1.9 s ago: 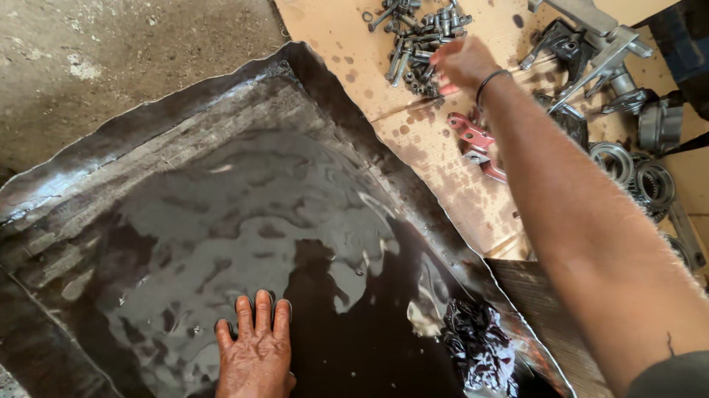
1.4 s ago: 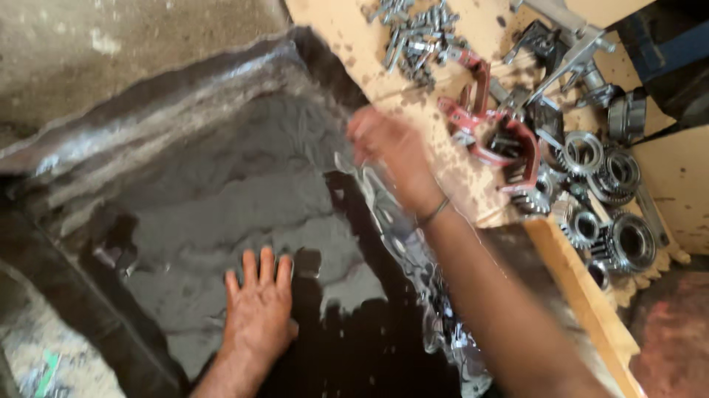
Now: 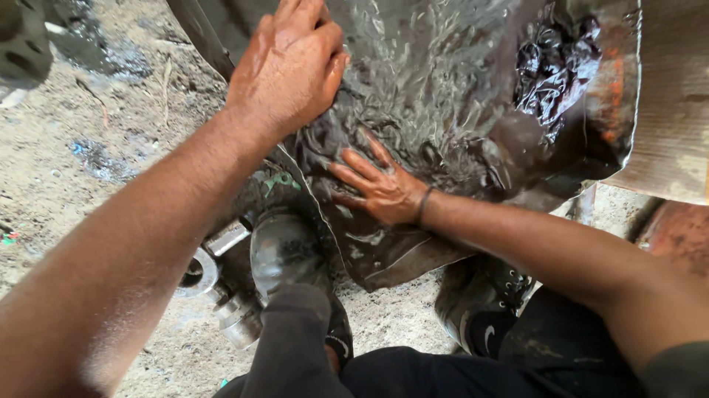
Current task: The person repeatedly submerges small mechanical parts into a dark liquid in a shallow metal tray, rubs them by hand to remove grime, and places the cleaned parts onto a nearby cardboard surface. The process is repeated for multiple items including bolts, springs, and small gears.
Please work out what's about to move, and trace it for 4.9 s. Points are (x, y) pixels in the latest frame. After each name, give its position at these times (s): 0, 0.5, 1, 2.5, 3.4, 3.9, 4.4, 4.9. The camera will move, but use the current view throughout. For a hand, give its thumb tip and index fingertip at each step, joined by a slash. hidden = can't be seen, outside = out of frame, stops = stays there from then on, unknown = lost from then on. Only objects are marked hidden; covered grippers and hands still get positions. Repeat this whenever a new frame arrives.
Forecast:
bunch of small metal parts with a snap ring and washers: hidden hidden hidden (400, 96) (357, 119) (328, 106) (332, 90) (337, 90)
left hand: (343, 61)/(332, 51) (344, 59)/(332, 48) (344, 54)/(333, 47) (320, 48)/(361, 71) (349, 78)/(381, 81) (314, 64)/(369, 55) (312, 66)/(348, 52) (319, 50)/(375, 41)
right hand: (366, 204)/(336, 189) (340, 148)/(327, 103) (355, 146)/(353, 112) (452, 30)/(383, 24) (540, 16)/outside (468, 17)/(454, 8) (401, 59)/(380, 67) (389, 78)/(390, 68)

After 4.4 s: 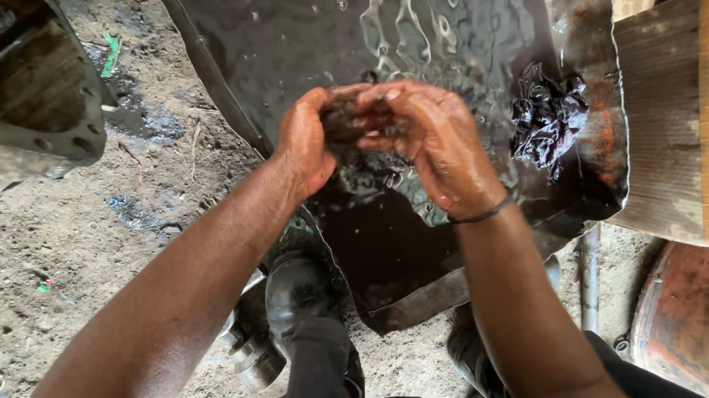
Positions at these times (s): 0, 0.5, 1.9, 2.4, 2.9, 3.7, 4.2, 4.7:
bunch of small metal parts with a snap ring and washers: (346, 122) (351, 123) (350, 140) (352, 133) (351, 126) (365, 120) (358, 121) (364, 123)
left hand: (329, 100)/(362, 88) (337, 88)/(388, 81) (371, 103)/(383, 111) (361, 100)/(376, 111) (347, 80)/(383, 90) (349, 60)/(409, 76) (340, 54)/(406, 79) (332, 50)/(411, 77)
right hand: (411, 98)/(391, 104) (399, 115)/(401, 106) (383, 120)/(390, 110) (399, 80)/(392, 84) (386, 67)/(385, 55) (400, 106)/(401, 98) (388, 134)/(386, 109) (456, 82)/(457, 76)

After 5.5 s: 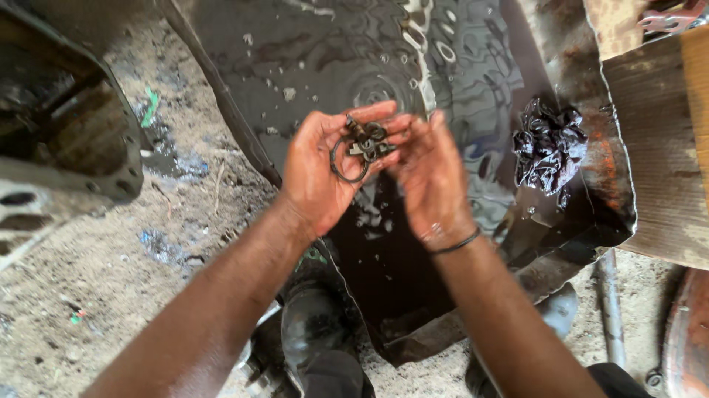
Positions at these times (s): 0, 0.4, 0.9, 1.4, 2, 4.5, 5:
bunch of small metal parts with a snap ring and washers: (360, 148) (384, 156) (391, 145) (441, 85) outside hidden hidden
left hand: (337, 118)/(390, 106) (379, 128)/(409, 123) (320, 82)/(337, 82) (356, 89)/(340, 51) (346, 127)/(341, 39) unknown
right hand: (444, 113)/(407, 123) (399, 120)/(370, 102) (412, 112)/(389, 101) (469, 45)/(445, 43) outside (398, 261)/(394, 221) (408, 224)/(392, 206)

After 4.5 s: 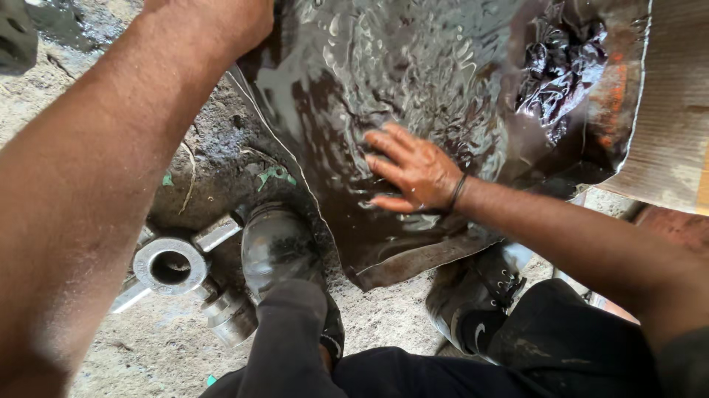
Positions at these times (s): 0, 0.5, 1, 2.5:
right hand: (376, 202)/(376, 158) (390, 162)/(375, 141) (421, 115)/(412, 94) (447, 35)/(459, 79)

